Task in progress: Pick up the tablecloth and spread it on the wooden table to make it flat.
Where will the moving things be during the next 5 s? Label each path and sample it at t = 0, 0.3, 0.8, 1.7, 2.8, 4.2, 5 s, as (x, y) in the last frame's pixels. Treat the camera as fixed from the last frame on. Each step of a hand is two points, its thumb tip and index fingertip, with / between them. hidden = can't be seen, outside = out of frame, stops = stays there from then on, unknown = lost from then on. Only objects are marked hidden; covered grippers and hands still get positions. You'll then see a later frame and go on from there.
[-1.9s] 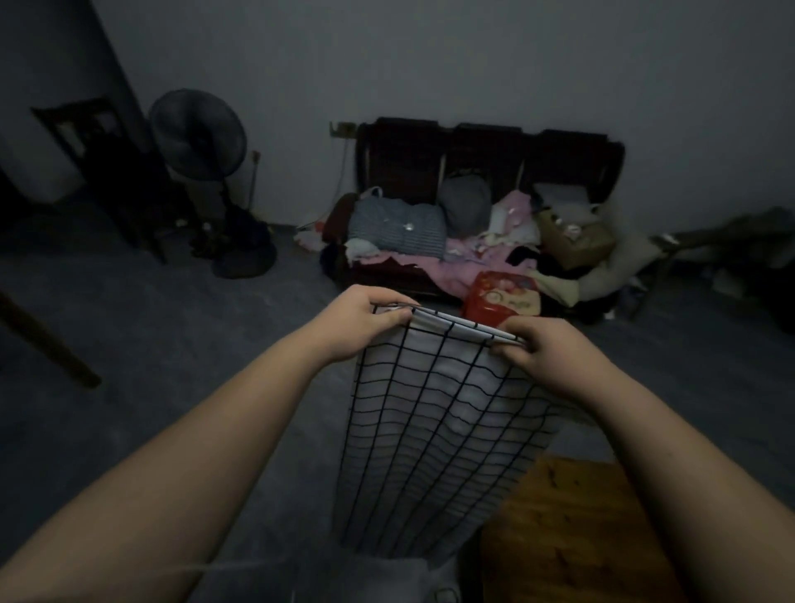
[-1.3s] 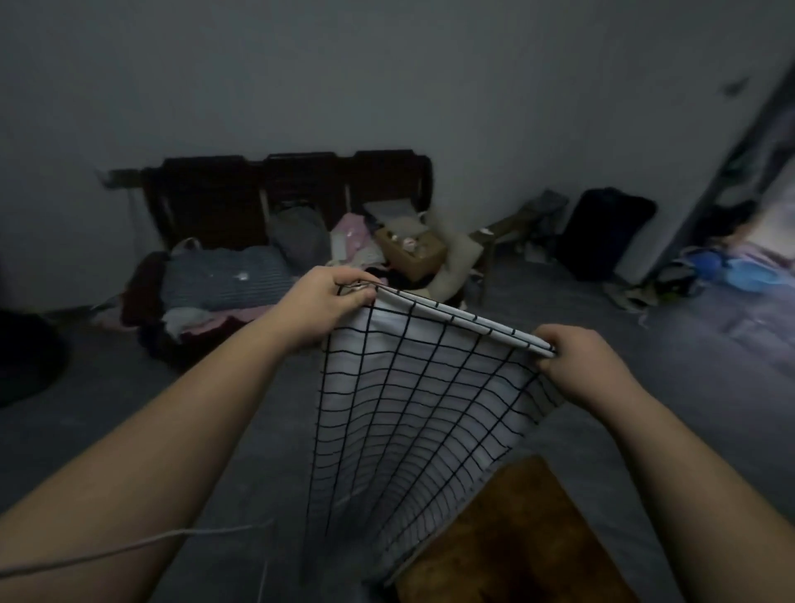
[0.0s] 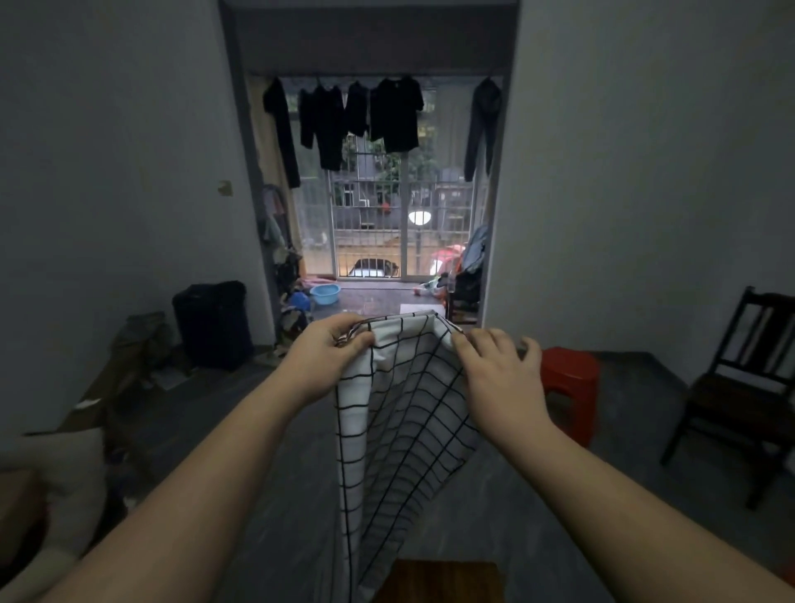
white tablecloth with black grid: (397, 448) (409, 433) (417, 449) (393, 479) (322, 466) (390, 412) (419, 356)
left hand: (375, 333)/(376, 335) (404, 334)/(408, 334) (393, 341)/(407, 326) (423, 340)/(437, 317) (209, 288)/(196, 284) (314, 264)/(324, 261) (336, 205)/(347, 205)
right hand: (479, 383)/(458, 339) (455, 357)/(455, 324) (436, 368)/(434, 365) (431, 362)/(436, 357) (477, 307)/(467, 306) (524, 277)/(514, 278) (553, 220)/(542, 219)

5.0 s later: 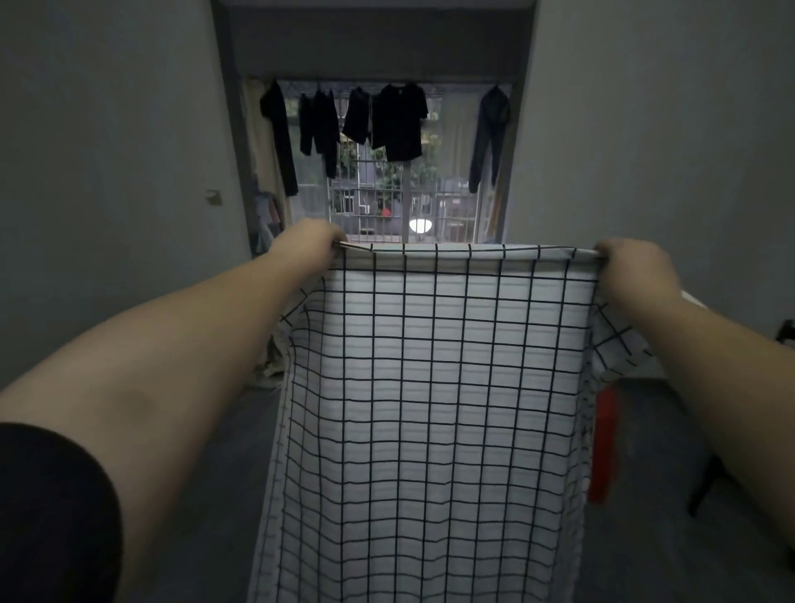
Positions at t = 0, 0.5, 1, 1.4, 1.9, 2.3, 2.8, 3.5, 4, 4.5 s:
white tablecloth with black grid: (435, 454) (428, 464) (412, 574) (389, 578) (395, 464) (413, 551) outside outside outside outside
left hand: (326, 244)/(342, 244) (328, 247)/(340, 244) (310, 426)/(322, 421) (292, 454)/(295, 458) (320, 325)/(329, 315) (329, 470)/(329, 466) outside/(303, 600) outside outside outside
right hand: (618, 273)/(600, 269) (639, 289)/(623, 287) (597, 506)/(582, 495) (559, 516)/(538, 512) (536, 352)/(528, 342) (543, 509)/(529, 497) outside outside outside outside

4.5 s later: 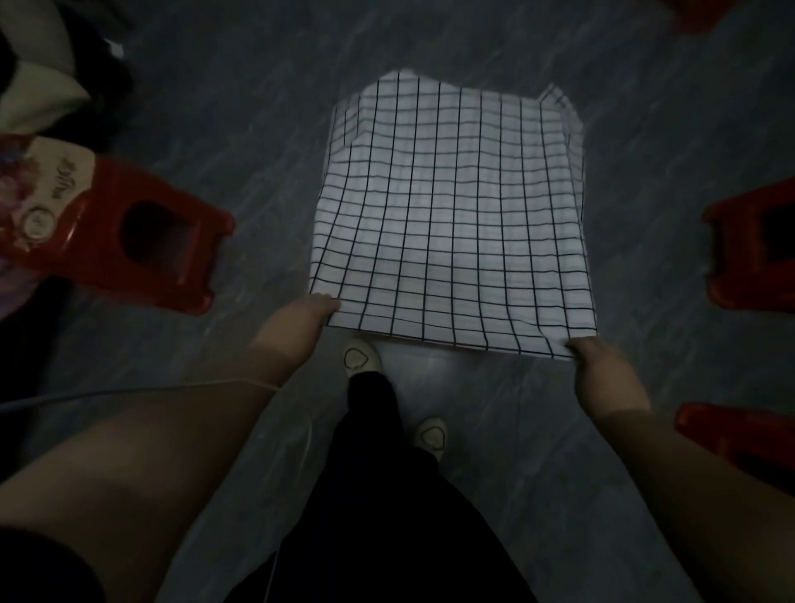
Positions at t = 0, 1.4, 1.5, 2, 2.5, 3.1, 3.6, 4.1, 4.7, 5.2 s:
white tablecloth with black grid: (450, 205) (446, 239) (446, 233) (469, 212) (481, 233) (488, 245) (477, 233) (471, 228) (462, 218) (467, 209)
left hand: (322, 324)/(338, 301) (383, 371)/(393, 340) (394, 368)/(405, 338) (496, 352)/(512, 330) (537, 342)/(551, 317) (533, 339)/(549, 313) (536, 337)/(551, 319) (539, 343)/(551, 314) (540, 341)/(542, 302) (484, 334)/(489, 293)
right hand: (589, 367)/(568, 343) (500, 399)/(499, 367) (501, 398)/(501, 367) (570, 397)/(570, 386) (566, 370)/(561, 368) (573, 373)/(567, 363) (565, 381)/(559, 372) (530, 348)/(551, 322) (522, 337)/(532, 321) (519, 335)/(521, 293)

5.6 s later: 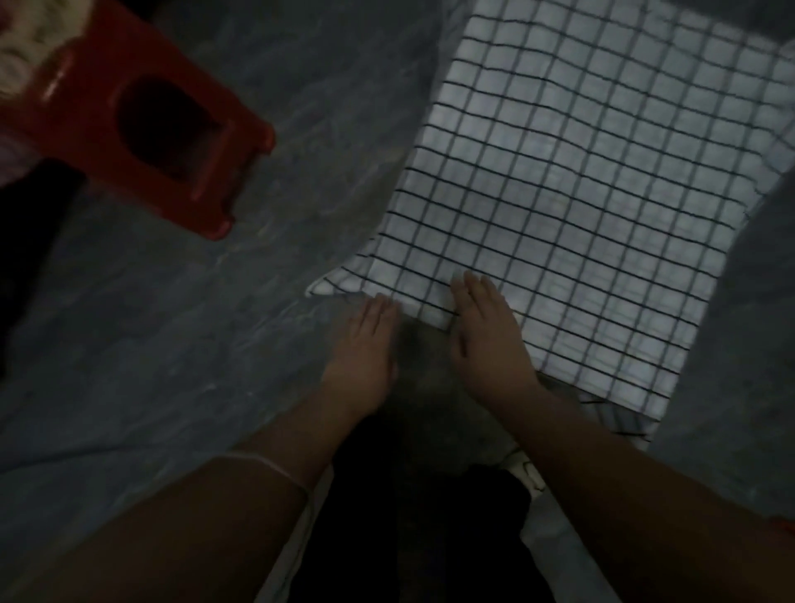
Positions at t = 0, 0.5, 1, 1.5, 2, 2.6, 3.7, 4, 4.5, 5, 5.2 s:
white tablecloth with black grid: (584, 199) (545, 199) (550, 195) (569, 174) (582, 167) (589, 169) (576, 157) (571, 173) (572, 174) (563, 176) (568, 185)
left hand: (394, 351)/(392, 301) (365, 296)/(371, 264) (366, 298)/(371, 284) (375, 214)/(378, 190) (419, 171)/(422, 166) (447, 67)/(438, 67) (460, 47)/(465, 42) (500, 104)/(508, 67) (658, 285)/(684, 234) (651, 316)/(684, 262) (674, 311)/(697, 258)
right hand: (457, 329)/(459, 281) (389, 283)/(396, 243) (389, 285)/(396, 244) (405, 224)/(416, 197) (431, 180)/(453, 147) (473, 107)/(485, 80) (505, 63)/(527, 20) (557, 143)/(582, 108) (710, 295)/(746, 269) (688, 312)/(702, 288) (704, 313)/(708, 295)

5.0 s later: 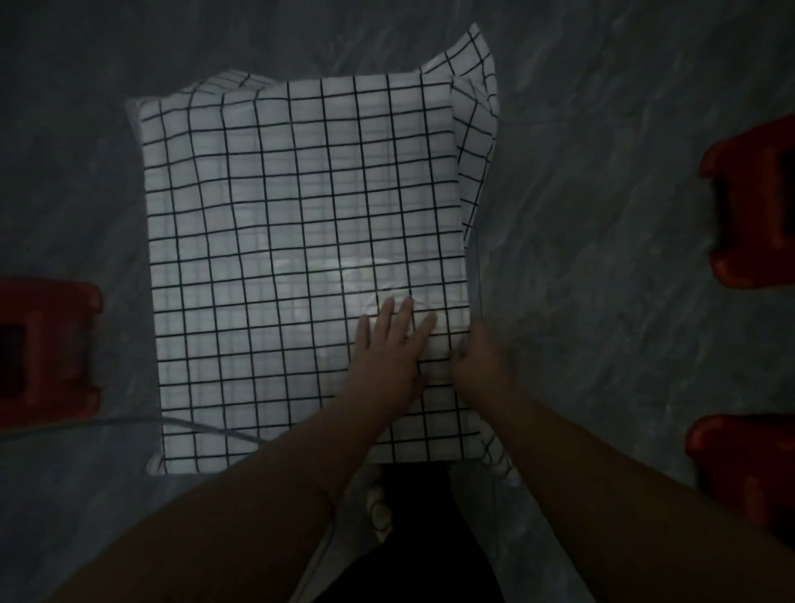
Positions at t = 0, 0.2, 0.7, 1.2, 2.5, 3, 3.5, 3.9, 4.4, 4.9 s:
left hand: (426, 371)/(429, 311) (431, 368)/(429, 311) outside/(276, 536) unknown
right hand: (457, 350)/(468, 316) (458, 357)/(463, 330) outside/(624, 573) unknown

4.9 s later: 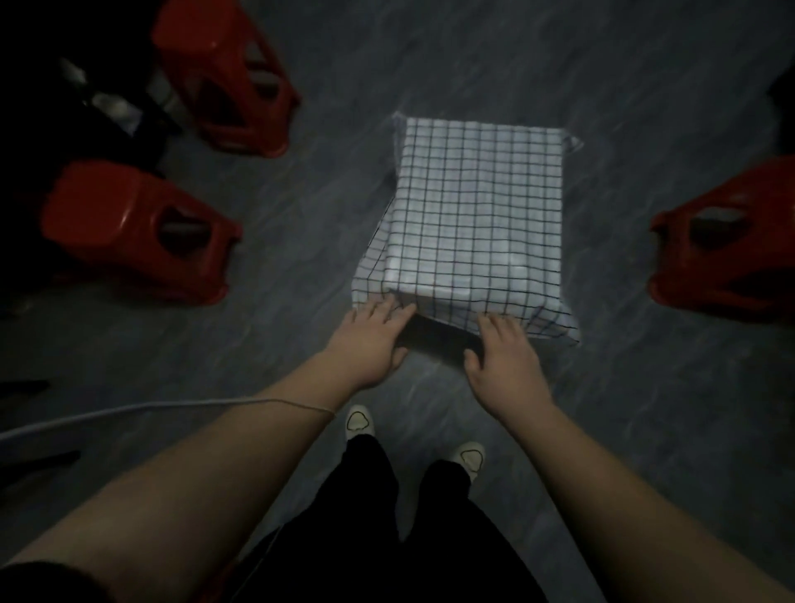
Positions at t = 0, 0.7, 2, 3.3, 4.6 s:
white tablecloth with black grid: (475, 214) (469, 227) (468, 243) (467, 221) (488, 212)
left hand: (406, 345)/(412, 297) (362, 318)/(350, 311) (360, 315)/(368, 324) (348, 295)/(354, 301) (386, 299)/(385, 286)
right hand: (467, 350)/(482, 313) (397, 342)/(407, 325) (409, 309)/(404, 305) (389, 288)/(384, 261) (404, 276)/(411, 253)

